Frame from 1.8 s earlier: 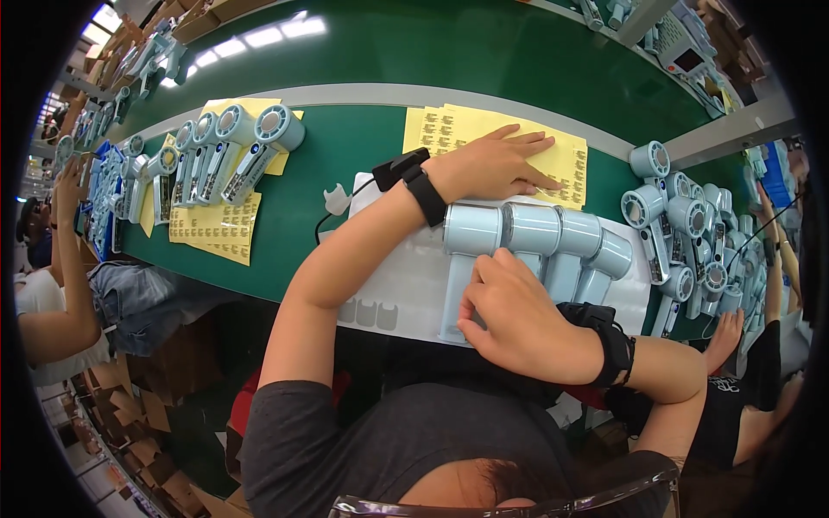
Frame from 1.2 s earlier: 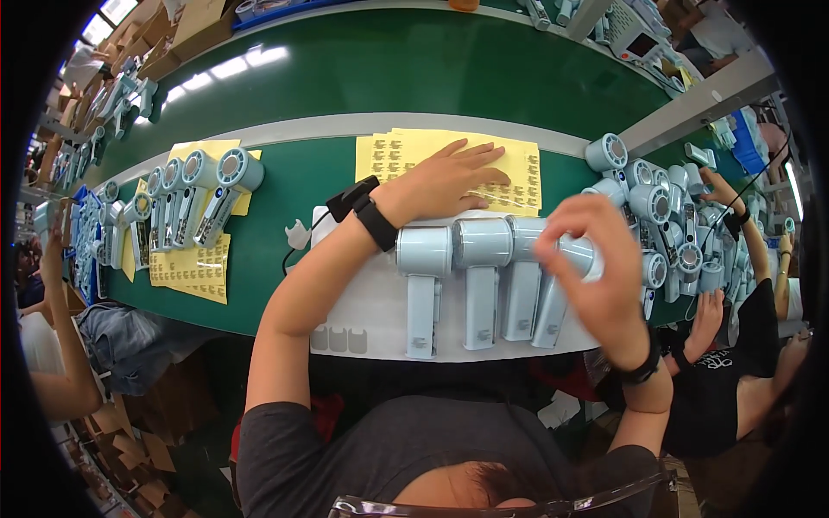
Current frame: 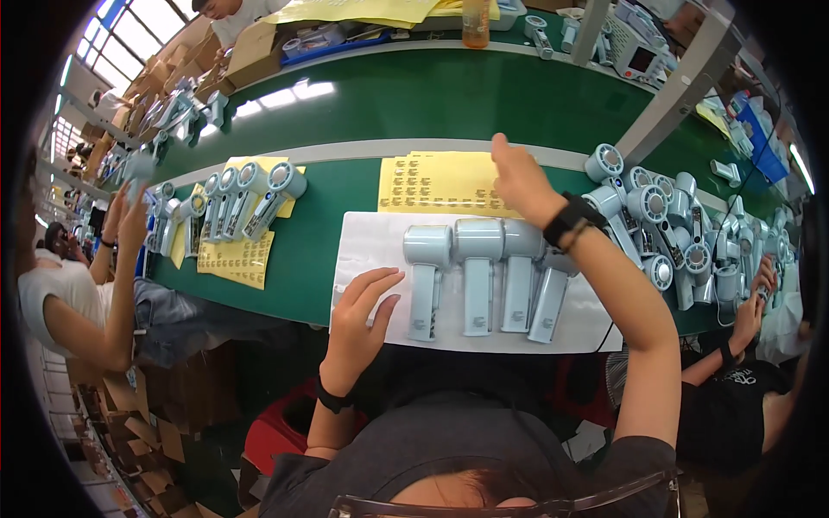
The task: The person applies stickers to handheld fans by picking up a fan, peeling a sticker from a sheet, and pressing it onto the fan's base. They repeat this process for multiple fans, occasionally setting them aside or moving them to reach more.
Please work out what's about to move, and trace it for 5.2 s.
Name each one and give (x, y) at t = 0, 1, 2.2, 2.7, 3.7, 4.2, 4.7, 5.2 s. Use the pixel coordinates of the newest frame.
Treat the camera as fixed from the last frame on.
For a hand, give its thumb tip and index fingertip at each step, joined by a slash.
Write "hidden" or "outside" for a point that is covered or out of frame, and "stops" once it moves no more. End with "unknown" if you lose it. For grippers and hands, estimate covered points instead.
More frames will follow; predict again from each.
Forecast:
light blue handheld fan: (425, 273) (272, 357) (385, 314) (393, 314) (440, 84) (556, 104) stops
light blue handheld fan: (478, 269) (478, 269) (478, 269) (478, 269) (478, 269) (478, 269) (476, 260) (446, 266)
small gray sticker: (370, 324) (370, 324) (383, 347) (394, 346) hidden hidden hidden hidden
small gray sticker: (354, 322) (354, 322) hidden hidden hidden hidden hidden (476, 323)
left hand: (394, 300)/(402, 275) (297, 361)/(257, 331) (411, 334)/(397, 303) (416, 336)/(407, 304) (448, 109)/(464, 99) (476, 222)/(513, 214) (457, 284)/(498, 286) (441, 283)/(457, 247)
right hand: (504, 170)/(499, 154) (397, 329)/(388, 318) (396, 338)/(424, 289) (405, 338)/(440, 296) (378, 330)/(375, 320) (362, 325)/(364, 315) (352, 323)/(348, 308) (483, 315)/(517, 283)

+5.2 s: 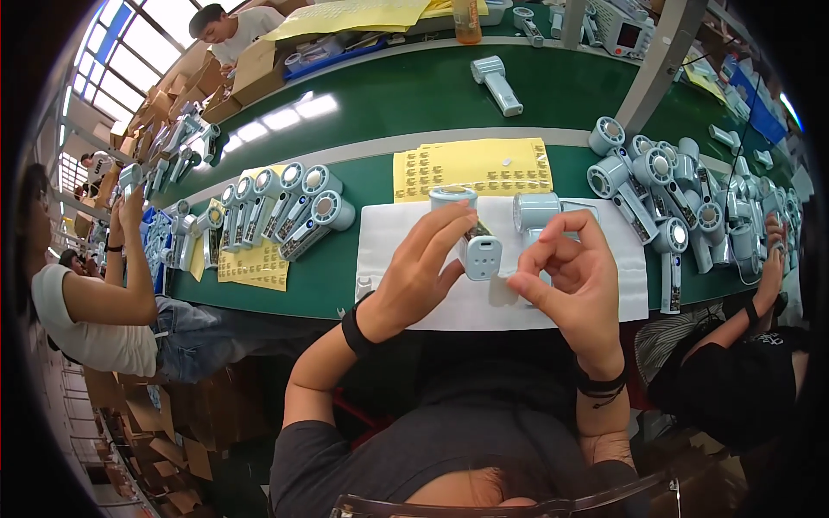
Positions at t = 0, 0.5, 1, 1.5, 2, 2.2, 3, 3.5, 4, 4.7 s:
light blue handheld fan: (468, 234) (486, 242) (483, 238) (434, 87) (461, 86) (546, 51) stops
light blue handheld fan: (535, 215) (535, 215) (535, 215) (535, 215) (535, 215) (535, 215) (535, 215) (539, 246) (528, 248) (529, 252)
small gray sticker: (503, 291) (502, 266) (504, 265) hidden hidden hidden hidden hidden hidden hidden
small gray sticker: (364, 282) (364, 282) (364, 282) (364, 282) hidden hidden hidden (528, 345) (570, 291) (555, 278)
left hand: (464, 262)/(476, 219) (473, 264)/(492, 226) (469, 263)/(493, 226) (453, 109)/(468, 105) (466, 115)/(482, 94) (531, 123)/(567, 102) (592, 401)/(733, 445) (530, 267)/(560, 266) (510, 274)/(547, 245) (506, 274)/(540, 241)
right hand: (509, 278)/(538, 243) (508, 263)/(553, 235) (508, 257)/(552, 241) (402, 295)/(398, 279) (375, 290)/(377, 282) (374, 286)/(375, 279) (378, 292)/(377, 279) (532, 338)/(539, 327) (569, 287)/(593, 262) (554, 277)/(586, 251)

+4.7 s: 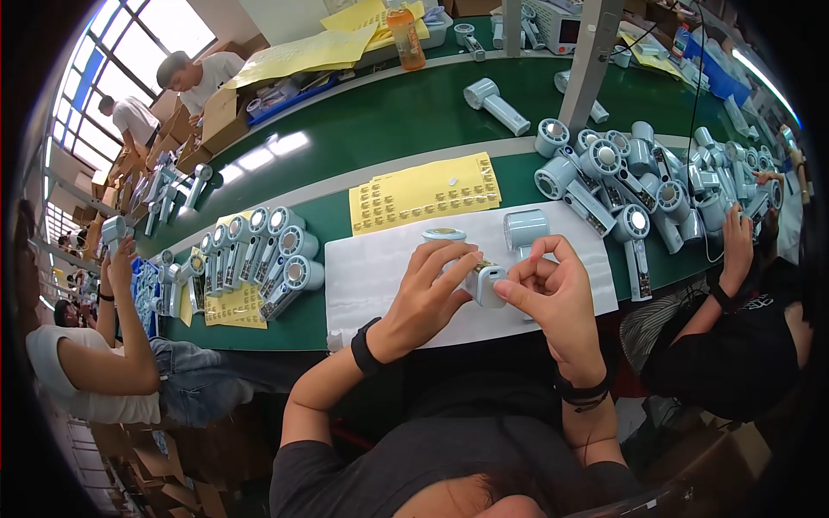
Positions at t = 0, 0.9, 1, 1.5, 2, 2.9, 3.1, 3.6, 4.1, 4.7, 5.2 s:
light blue handheld fan: (469, 267) (454, 263) (459, 261) (459, 187) (408, 104) (532, 78) stops
small gray sticker: (492, 287) (469, 287) (477, 290) (475, 184) hidden hidden hidden hidden hidden hidden hidden
small gray sticker: (335, 342) (335, 342) hidden hidden hidden hidden hidden (549, 283) (531, 269) (530, 270) (528, 262)
left hand: (459, 289)/(480, 254) (452, 286)/(465, 251) (454, 282)/(466, 246) (457, 211)/(466, 164) (416, 124)/(432, 122) (518, 291)/(558, 287) (525, 299)/(557, 297) (502, 275)/(532, 235) (499, 279)/(527, 239) (498, 280)/(527, 240) (494, 277)/(520, 235)
right hand: (496, 286)/(528, 256) (490, 275)/(518, 250) (478, 272)/(500, 237) (453, 253)/(477, 187) (383, 335)/(371, 317) (335, 358)/(333, 355) (382, 395)/(384, 388) (552, 276)/(589, 248) (536, 270)/(576, 247) (532, 272)/(573, 252) (532, 262)/(556, 243)

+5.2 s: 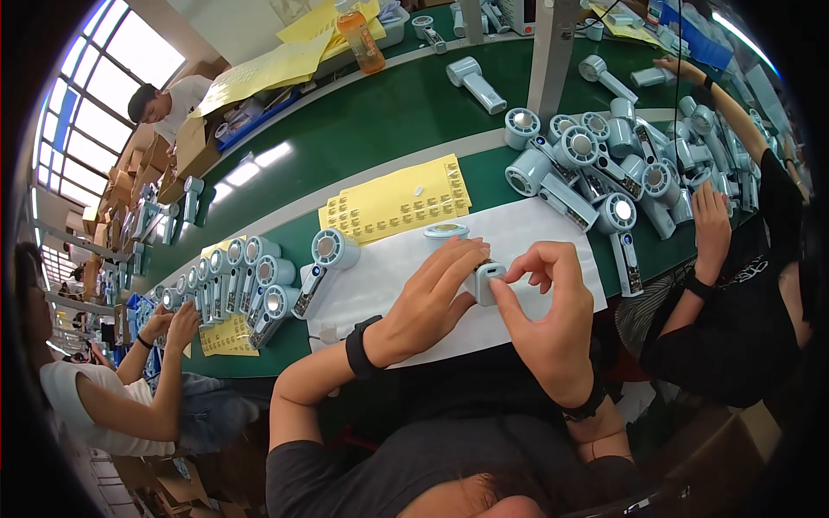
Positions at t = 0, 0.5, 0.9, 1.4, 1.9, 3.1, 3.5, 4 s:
light blue handheld fan: (471, 264) (466, 251) (405, 118) (338, 107) stops
light blue handheld fan: (324, 267) (324, 267) (324, 267) (324, 267) (298, 313) (264, 369) (266, 363) (266, 357)
small gray sticker: (491, 285) (474, 263) (458, 132) hidden hidden hidden hidden hidden
left hand: (467, 292)/(486, 250) (465, 281)/(475, 237) (434, 148)/(447, 120) (383, 156)/(386, 124) (330, 328)/(286, 285) (313, 374)/(266, 366) (317, 368)/(270, 359) (317, 364)/(270, 354)
right hand: (500, 280)/(523, 260) (464, 279)/(477, 225) (466, 277)/(489, 207) (444, 316)/(433, 269) (378, 269)/(369, 251) (324, 271)/(311, 267) (320, 270)/(312, 265) (323, 269)/(321, 264)

